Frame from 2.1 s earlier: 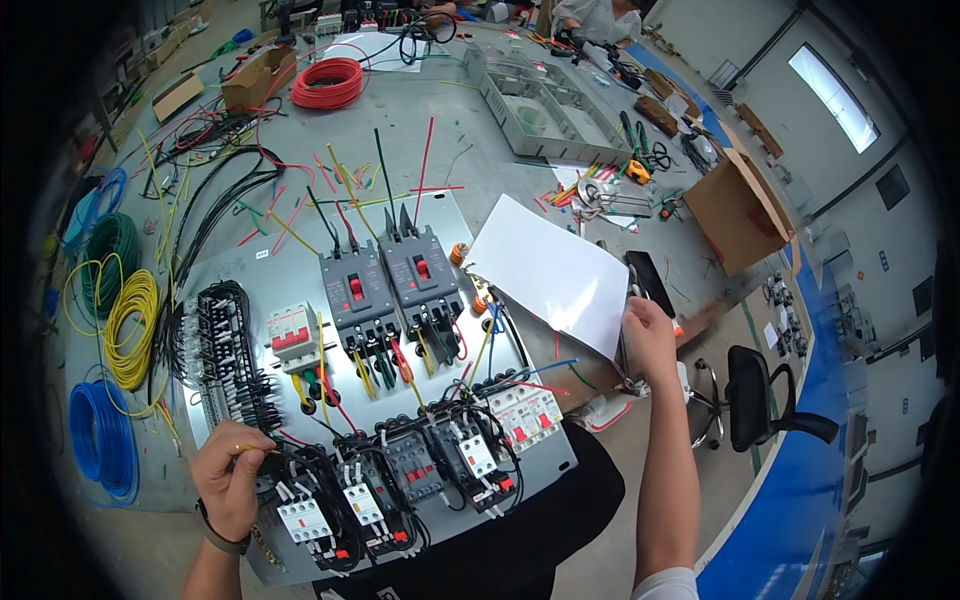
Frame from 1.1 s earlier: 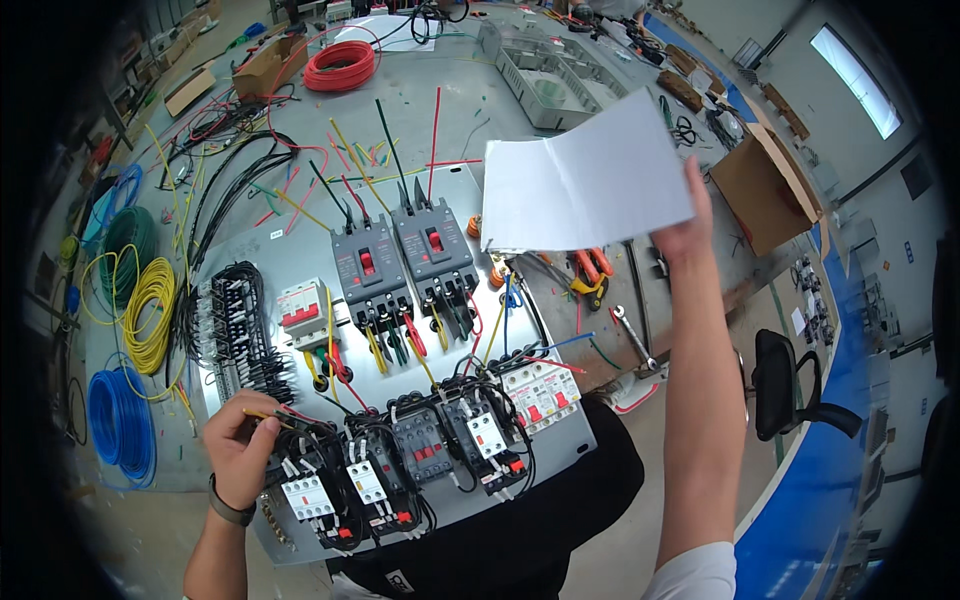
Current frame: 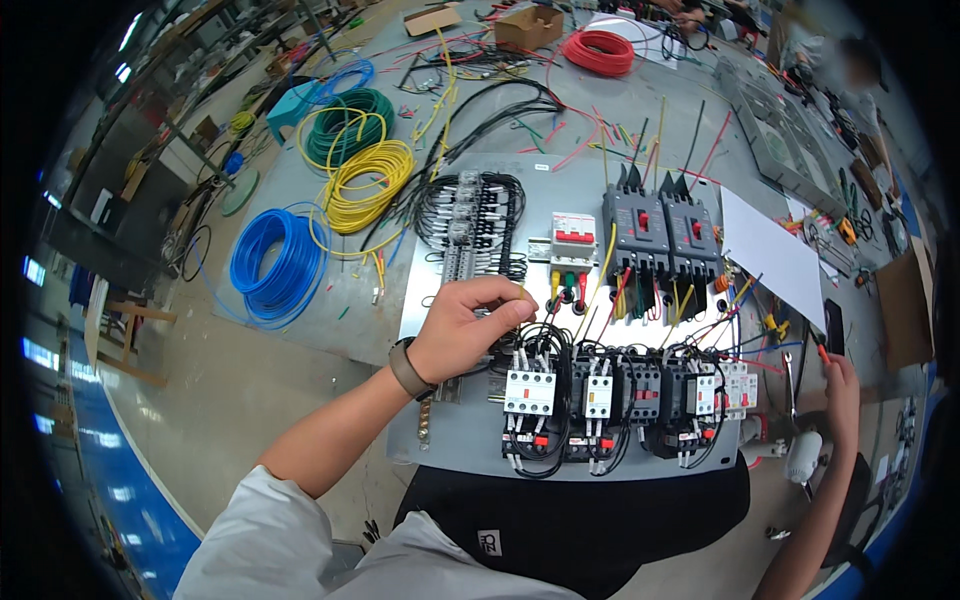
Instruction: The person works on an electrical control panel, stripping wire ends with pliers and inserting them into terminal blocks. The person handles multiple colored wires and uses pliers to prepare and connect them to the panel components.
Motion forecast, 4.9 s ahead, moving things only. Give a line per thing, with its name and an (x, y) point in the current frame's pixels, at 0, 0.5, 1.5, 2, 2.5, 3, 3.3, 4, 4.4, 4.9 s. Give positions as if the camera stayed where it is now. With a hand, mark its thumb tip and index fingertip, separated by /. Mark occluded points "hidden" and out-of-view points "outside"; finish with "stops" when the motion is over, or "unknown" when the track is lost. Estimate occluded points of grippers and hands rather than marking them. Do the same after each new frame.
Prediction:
orange-handled wire stripper pliers: (822, 349) (825, 444) (782, 440) stops
wide white auxiliary contact block: (528, 391) (528, 391) (528, 391) (528, 391) (513, 386) (507, 387) (513, 374) (612, 481) (549, 438) (549, 438)
long yellow-sleeved wire: (607, 258) (607, 258) (549, 274) (576, 273) stops
left hand: (522, 307)/(525, 314) (507, 295)/(519, 305) (549, 309)/(563, 297) (507, 248)/(521, 231) (493, 416)/(502, 355) (488, 422)/(503, 351) (498, 408)/(510, 351) (563, 533)/(597, 456) (507, 334)/(512, 318) (574, 431)/(615, 338)
right hand: (830, 362)/(824, 357) (839, 445)/(826, 411) (774, 438)/(765, 418) (771, 438)/(768, 417) (754, 438)/(756, 416) stops

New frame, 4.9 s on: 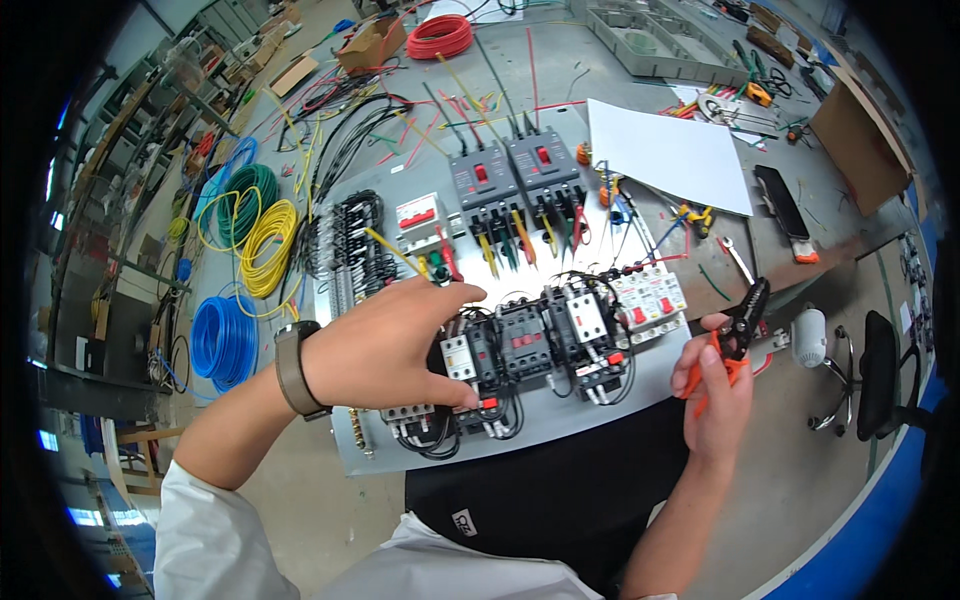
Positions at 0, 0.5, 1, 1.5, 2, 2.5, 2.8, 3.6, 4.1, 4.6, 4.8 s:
orange-handled wire stripper pliers: (732, 340) (731, 345) (733, 339) (731, 336) (743, 329) (785, 295) (705, 265) (534, 259) (512, 251) (528, 229) (525, 185)
narrow white auxiliary contact block: (458, 358) (455, 358) (446, 389) (474, 409) (504, 430) (461, 396) stops
long yellow-sleeved wire: (394, 252) (394, 252) (394, 252) (394, 252) (394, 252) (394, 252) (394, 252) (404, 238) (372, 258) (374, 258) (388, 248)
short yellow-sleeved wire: hidden hidden hidden (372, 305) (372, 305) (372, 305) (383, 299) (407, 275) stops
green-sleeved wire: hidden hidden hidden hidden (394, 303) (394, 303) (403, 279) (415, 271) stops
red-sleeved wire: (394, 292) (394, 292) (394, 292) (394, 292) (394, 292) (394, 292) (394, 292) (394, 264) stops
left hand: (465, 400)/(479, 295) (468, 394)/(480, 308) (461, 418)/(485, 318) (540, 527)/(562, 435) (495, 519)/(501, 440) (395, 315)/(391, 272) (425, 294)/(432, 280) (457, 266)/(469, 256) stops
right hand: (706, 344)/(707, 317) (703, 347)/(705, 321) (705, 345)/(706, 319) (707, 341)/(707, 315) (723, 332)/(722, 308) (749, 307)/(752, 258) (658, 280)/(664, 250) (560, 282)/(530, 233) (534, 265)/(502, 225) (532, 253)/(514, 209) (494, 233)/(503, 198)

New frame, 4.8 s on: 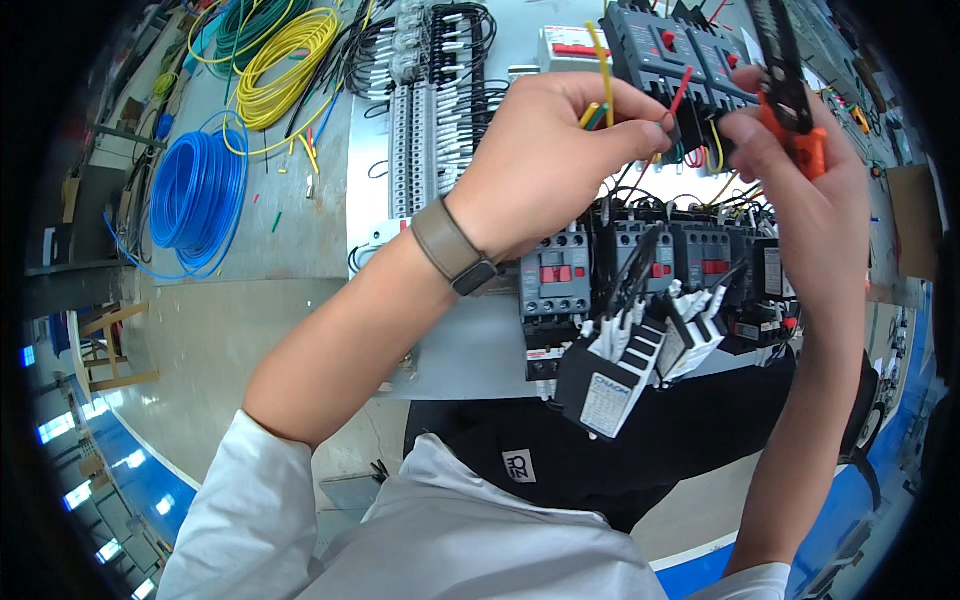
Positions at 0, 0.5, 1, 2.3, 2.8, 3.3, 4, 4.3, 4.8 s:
orange-handled wire stripper pliers: (790, 102) (744, 85) (749, 82) (700, 138) (691, 142) (743, 123) (688, 120) (699, 110) (698, 106)
long yellow-sleeved wire: (602, 66) (598, 66) (615, 72) (620, 86) (614, 82) (600, 98) (613, 115) (608, 87) (642, 83)
short yellow-sleeved wire: (588, 115) (599, 125) (606, 128) (597, 134) (593, 132) (572, 139) (571, 137) (533, 143) (555, 142)
green-sleeved wire: (598, 115) (599, 114) (606, 117) (594, 128) (589, 126) (582, 128) (571, 132) (566, 134) (576, 128)
red-sleeved wire: (679, 94) (678, 130) (684, 111) (680, 102) (673, 99) (650, 142) hidden hidden hidden
left hand: (663, 139)/(665, 127) (655, 139)/(646, 137) (661, 134)/(665, 137) (660, 147)/(668, 147) (656, 143)/(663, 145) (642, 151)/(650, 143) (642, 176)/(630, 141) (613, 151)/(615, 144) (633, 135)/(637, 132)
right hand: (732, 126)/(735, 90) (681, 115)/(681, 63) (677, 112)/(684, 58) (745, 196)/(730, 112) (733, 190)/(713, 108) (729, 152)/(725, 99) (673, 158)/(669, 97) stops

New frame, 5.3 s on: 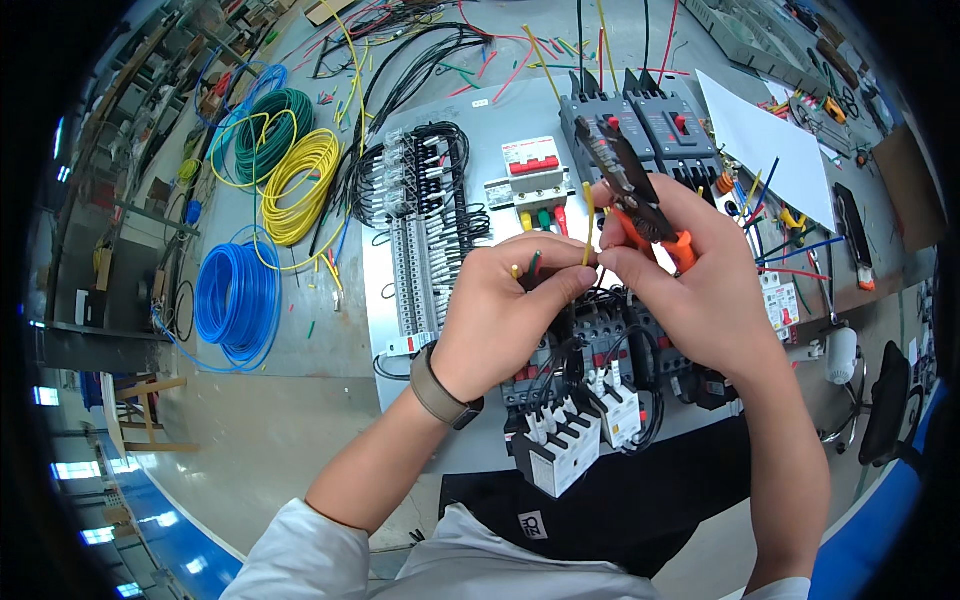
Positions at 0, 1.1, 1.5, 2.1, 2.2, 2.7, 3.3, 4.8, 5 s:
orange-handled wire stripper pliers: (641, 202) (646, 204) (618, 233) (619, 238) (618, 237) (638, 204) (566, 228) (601, 225) (600, 218)
long yellow-sleeved wire: (590, 225) (574, 216) (578, 209) (586, 208) (583, 206) (565, 246) (496, 277) hidden hidden
short yellow-sleeved wire: (516, 271) (513, 278) (513, 275) (511, 270) (508, 270) (505, 272) hidden (474, 243) (474, 243)
red-sleeved wire: hidden hidden hidden hidden hidden hidden (529, 273) (561, 249) (560, 250)
left hand: (586, 278)/(587, 269) (578, 270)/(589, 262) (582, 267)/(595, 257) (588, 268)/(601, 257) (585, 268)/(599, 256) (582, 266)/(585, 248) (505, 311)/(496, 281) (557, 268)/(559, 255) (559, 265)/(562, 252)
right hand: (618, 258)/(600, 201) (683, 234)/(627, 163) (680, 236)/(613, 183) (675, 236)/(612, 193) (671, 234)/(612, 192) (620, 232)/(590, 160) (591, 254)/(557, 194) (575, 258)/(553, 203) (576, 256)/(553, 199)

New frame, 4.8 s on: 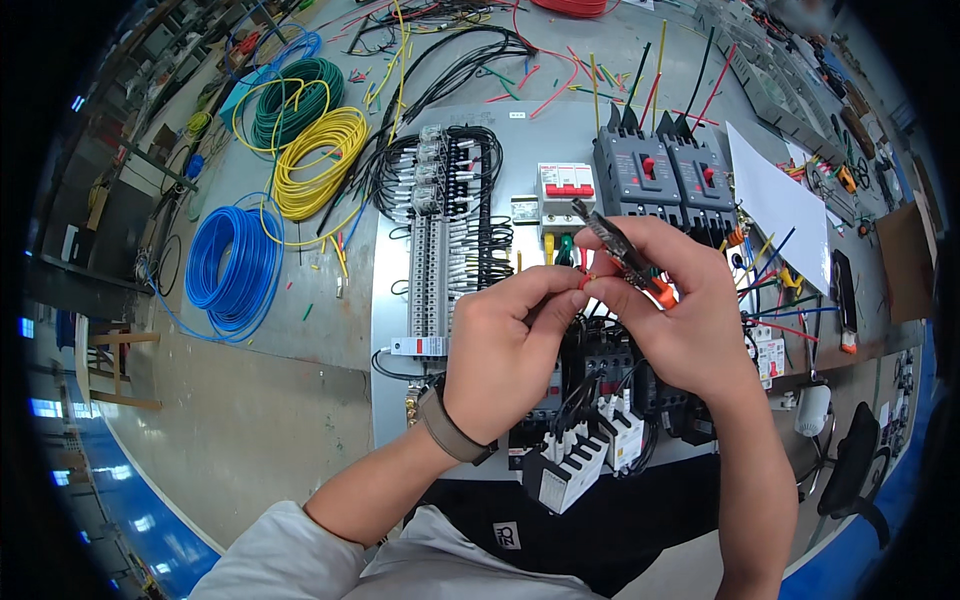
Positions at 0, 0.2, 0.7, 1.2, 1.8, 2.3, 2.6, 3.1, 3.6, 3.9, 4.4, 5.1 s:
orange-handled wire stripper pliers: (630, 262) (631, 256) (665, 247) (622, 271) (616, 277) (674, 258) (688, 257) (660, 262) (650, 257) (649, 250) (595, 267) (634, 249)
green-sleeved wire: hidden hidden hidden hidden hidden hidden hidden (565, 287) (545, 273) (549, 270) (560, 274) (567, 283)
red-sleeved wire: (586, 277) (585, 278) (585, 279) (586, 281) (583, 286) (580, 291) (564, 295) (557, 287) (551, 279) hidden hidden hidden
left hand: (578, 294)/(581, 282) (581, 291)/(583, 280) (580, 292)/(589, 280) (573, 302)/(585, 281) (577, 304)/(586, 284) (576, 306)/(585, 292) (542, 333)/(551, 298) (554, 309)/(560, 283) (550, 294)/(558, 282) (550, 291)/(559, 275) (557, 299)/(564, 277) (558, 305)/(567, 280)
right hand: (599, 289)/(590, 233) (601, 287)/(591, 230) (640, 271)/(622, 213) (675, 270)/(618, 229) (655, 265)/(630, 240) (684, 275)/(662, 214) (688, 283)/(671, 210) (647, 276)/(641, 221) (655, 274)/(636, 221) (640, 270)/(624, 208) (596, 307)/(580, 219) (622, 266)/(617, 203)

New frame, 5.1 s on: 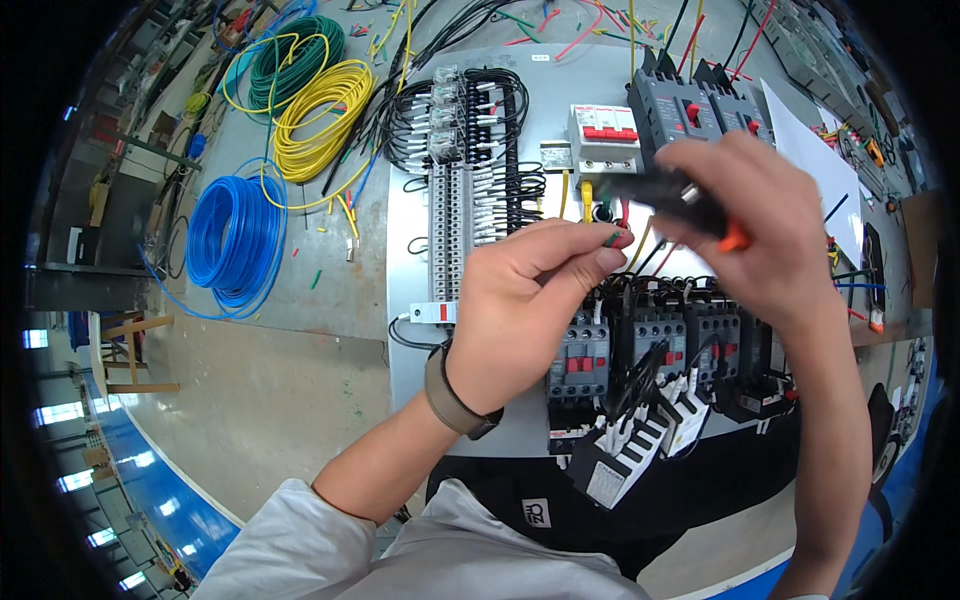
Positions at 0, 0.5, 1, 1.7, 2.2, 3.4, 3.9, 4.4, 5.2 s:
orange-handled wire stripper pliers: (690, 202) (739, 224) (726, 225) (665, 235) (623, 232) (694, 154) (626, 183) (613, 192) (603, 192)
short yellow-sleeved wire: (564, 193) (605, 243) (559, 228) (578, 231) (589, 235) (562, 225) (562, 216) (567, 209) (556, 204)
green-sleeved wire: (612, 238) hidden hidden hidden hidden (587, 262) hidden hidden hidden
left hand: (603, 264)/(612, 235) (587, 271)/(595, 244) (576, 252)/(581, 232) (578, 259)/(598, 230) (581, 274)/(604, 236) (560, 243)/(568, 234) (551, 231)/(568, 217) (549, 229)/(568, 206) (544, 222)/(564, 207)
right hand: (675, 222)/(672, 150) (710, 233)/(714, 170) (708, 235)/(706, 172) (684, 258)/(651, 178) (658, 255)/(612, 176) (687, 182)/(660, 108) (656, 204)/(602, 145) (647, 210)/(591, 149) (633, 211)/(588, 155)

